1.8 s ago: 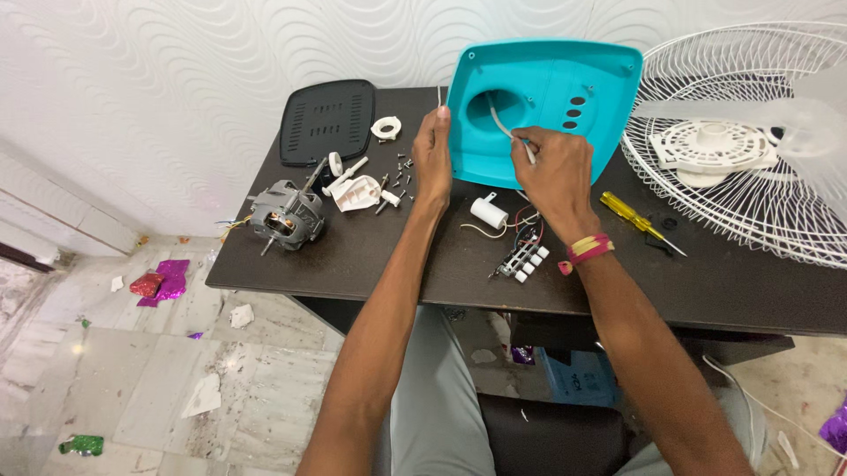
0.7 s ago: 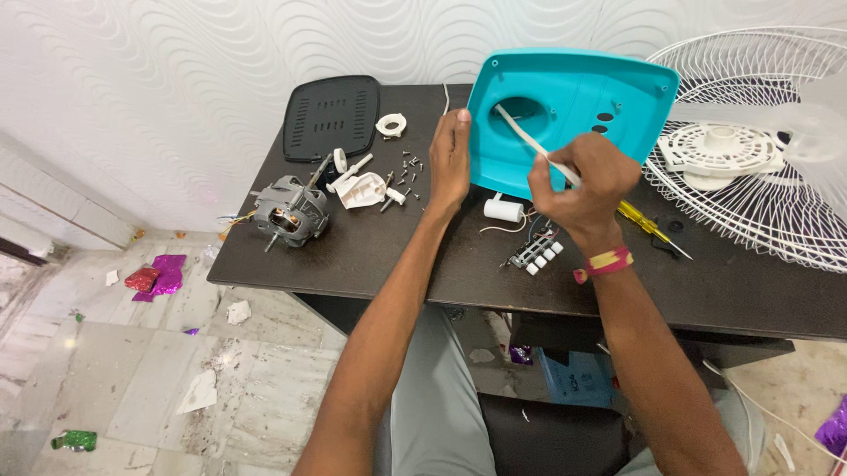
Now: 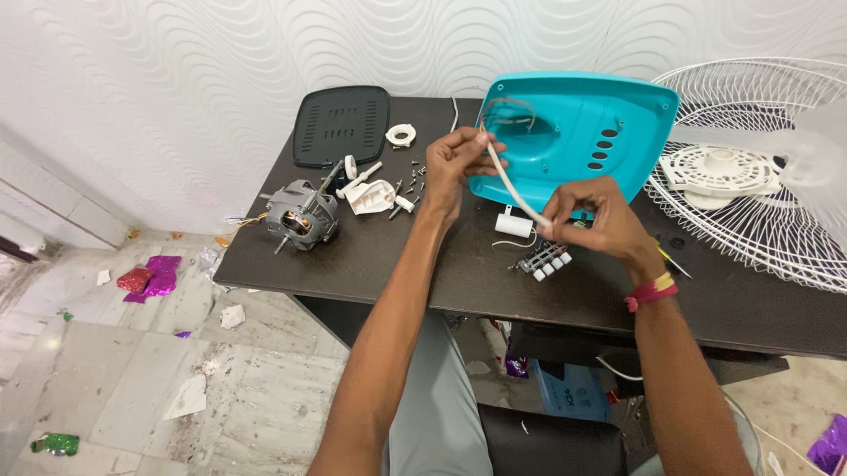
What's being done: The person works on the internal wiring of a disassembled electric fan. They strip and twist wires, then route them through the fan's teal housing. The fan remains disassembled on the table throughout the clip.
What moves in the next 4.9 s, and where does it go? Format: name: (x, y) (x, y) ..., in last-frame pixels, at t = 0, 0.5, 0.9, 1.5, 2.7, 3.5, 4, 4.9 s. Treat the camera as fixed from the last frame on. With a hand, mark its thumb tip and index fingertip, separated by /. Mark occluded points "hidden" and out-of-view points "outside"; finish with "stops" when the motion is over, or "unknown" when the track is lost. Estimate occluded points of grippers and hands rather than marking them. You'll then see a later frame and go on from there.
white sleeved cable with coloured wires: (511, 188) (505, 183) (510, 169) (492, 190) (492, 224) (495, 220) (501, 224) (507, 231)
left hand: (480, 134)/(492, 138) (456, 133)/(462, 114) (450, 129)/(460, 119) (489, 137)/(493, 129) (520, 158)/(524, 164) (510, 152)/(513, 176) (521, 156)/(521, 168) (521, 168)/(518, 166)
right hand: (547, 230)/(561, 232) (552, 228)/(569, 227) (577, 196)/(589, 206) (525, 183)/(556, 135) (567, 130)/(560, 110) (517, 172)/(516, 169) (529, 166)/(530, 149) (533, 163)/(535, 145)

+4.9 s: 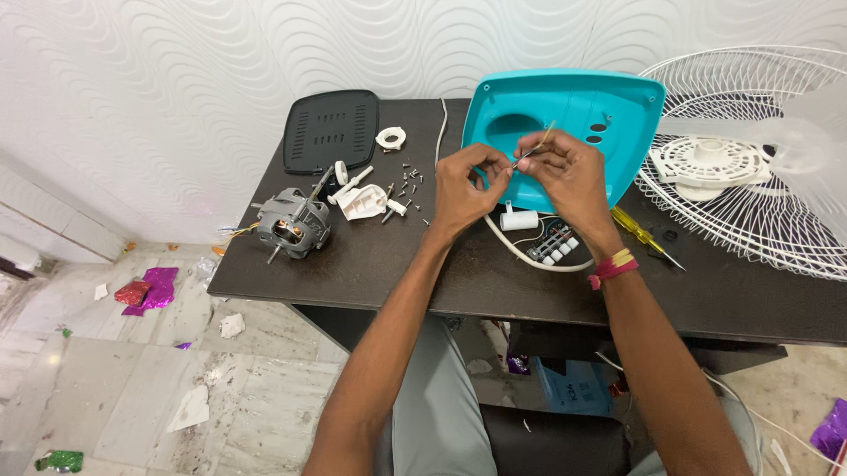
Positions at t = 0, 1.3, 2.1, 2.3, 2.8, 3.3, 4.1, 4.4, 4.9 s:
white sleeved cable with coloured wires: (498, 231) (506, 230) (507, 232) (505, 231) (505, 230) (504, 227) (502, 228) (531, 230) (534, 234)
left hand: (508, 168)/(505, 166) (509, 170)/(509, 163) (509, 174)/(508, 172) (506, 174)/(507, 172) (510, 165)/(509, 163) (518, 174)/(521, 155) (498, 160)/(500, 147) (480, 154)/(480, 150) (480, 146)/(476, 145)
right hand: (520, 162)/(522, 144) (516, 167)/(514, 163) (516, 169)/(513, 170) (516, 174)/(513, 171) (519, 168)/(510, 170) (519, 173)/(515, 165) (502, 178)/(503, 156) (509, 185)/(500, 199) (509, 192)/(518, 208)

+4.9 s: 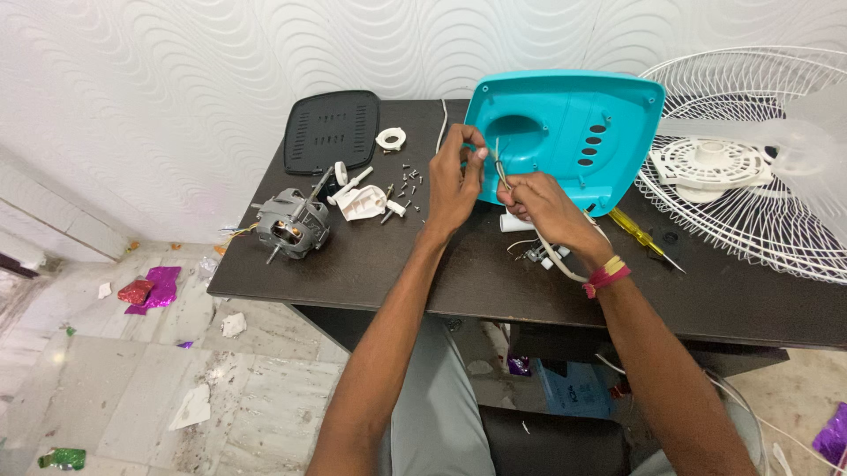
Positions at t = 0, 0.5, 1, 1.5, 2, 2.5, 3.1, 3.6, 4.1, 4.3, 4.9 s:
white sleeved cable with coloured wires: (537, 234) (544, 227) (539, 234) (519, 230) (534, 229) stops
left hand: (483, 145)/(480, 144) (508, 158)/(503, 163) (504, 156)/(492, 165) (507, 160)/(494, 127) (505, 173)/(507, 123) (506, 156)/(518, 150) (494, 149)/(499, 147) (489, 146)/(504, 141) (507, 167)/(506, 154) (504, 164)/(500, 158) (484, 150)/(485, 138)
right hand: (512, 192)/(521, 208) (519, 181)/(525, 201) (513, 198)/(530, 213) (503, 171)/(501, 164) (506, 179)/(495, 189) (516, 163)/(505, 178) (498, 182)/(493, 188) (506, 172)/(498, 175) (507, 172)/(501, 183) (504, 175)/(497, 185) (506, 175)/(502, 197)

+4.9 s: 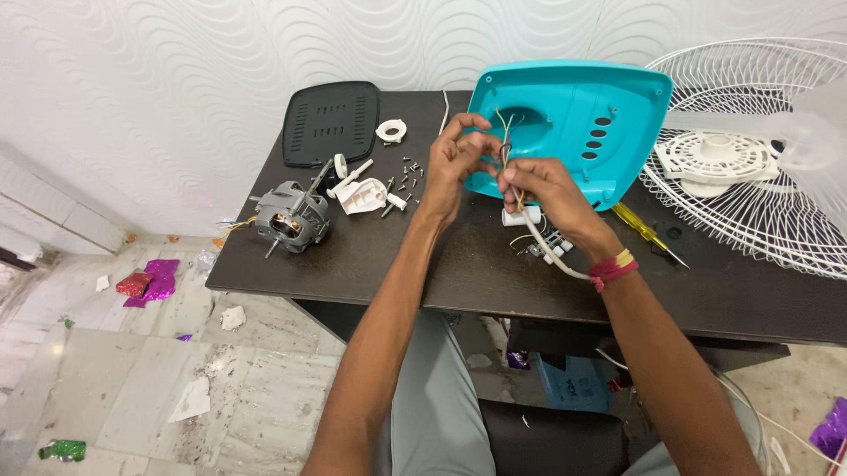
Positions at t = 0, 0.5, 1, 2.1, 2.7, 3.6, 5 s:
white sleeved cable with coloured wires: (529, 223) (520, 221) (515, 223) (490, 215) (475, 227) (485, 232) (490, 241)
left hand: (484, 143)/(485, 131) (505, 161)/(491, 142) (508, 159)/(505, 147) (500, 142)/(510, 145) (495, 138)/(500, 168) (507, 144)/(518, 172) (531, 147)/(525, 155)
right hand: (506, 168)/(502, 191) (502, 169)/(506, 162) (517, 154)/(516, 151) (527, 150)/(519, 144) (531, 145)/(531, 142) (523, 150)/(516, 148) (546, 136)/(535, 130)

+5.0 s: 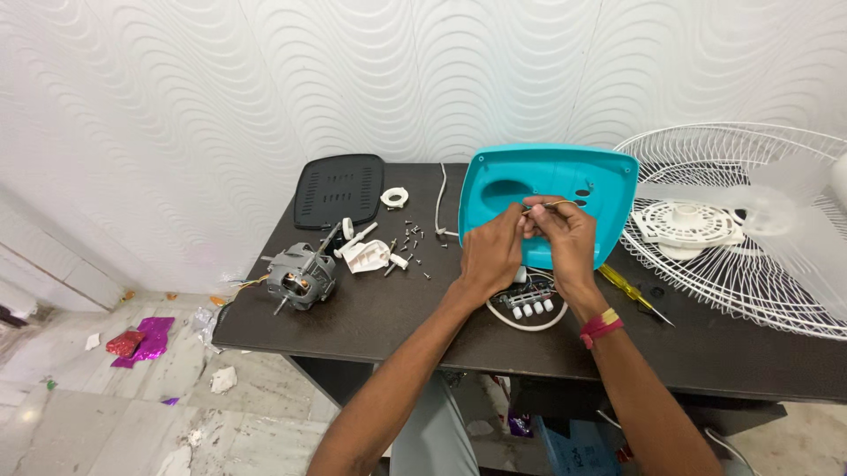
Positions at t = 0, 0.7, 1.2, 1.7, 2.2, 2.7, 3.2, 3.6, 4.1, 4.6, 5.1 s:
right hand: (535, 207)/(526, 201) (541, 202)/(541, 204) (524, 214)/(525, 202) (531, 216)/(539, 188) (535, 220)/(542, 188) (535, 224)/(537, 209) (539, 224)/(539, 216) (534, 228)/(538, 223) (543, 227)/(542, 208) (535, 233)/(535, 216) (536, 233)/(536, 221)

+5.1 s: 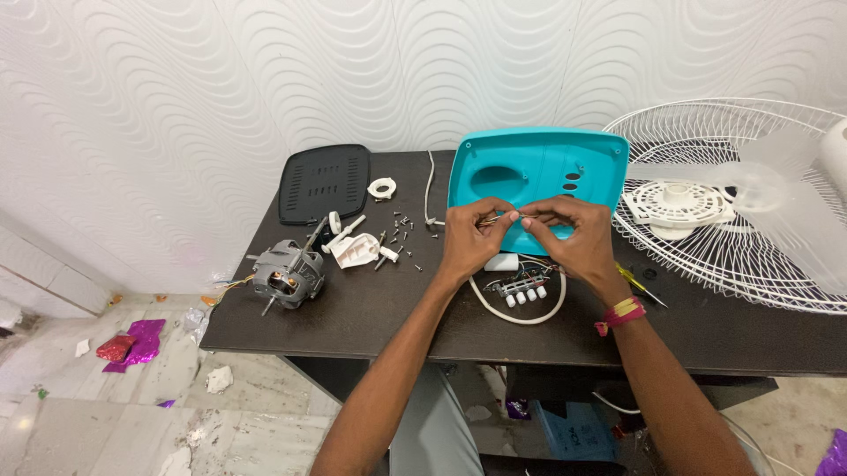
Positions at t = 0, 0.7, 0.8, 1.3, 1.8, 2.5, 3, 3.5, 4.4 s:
right hand: (526, 219)/(525, 206) (533, 209)/(534, 208) (531, 211)/(532, 208) (529, 214)/(529, 206) (532, 215)/(531, 205) (536, 215)/(534, 220) (535, 221)/(532, 221) (532, 221)/(531, 219) (542, 207)/(544, 193)

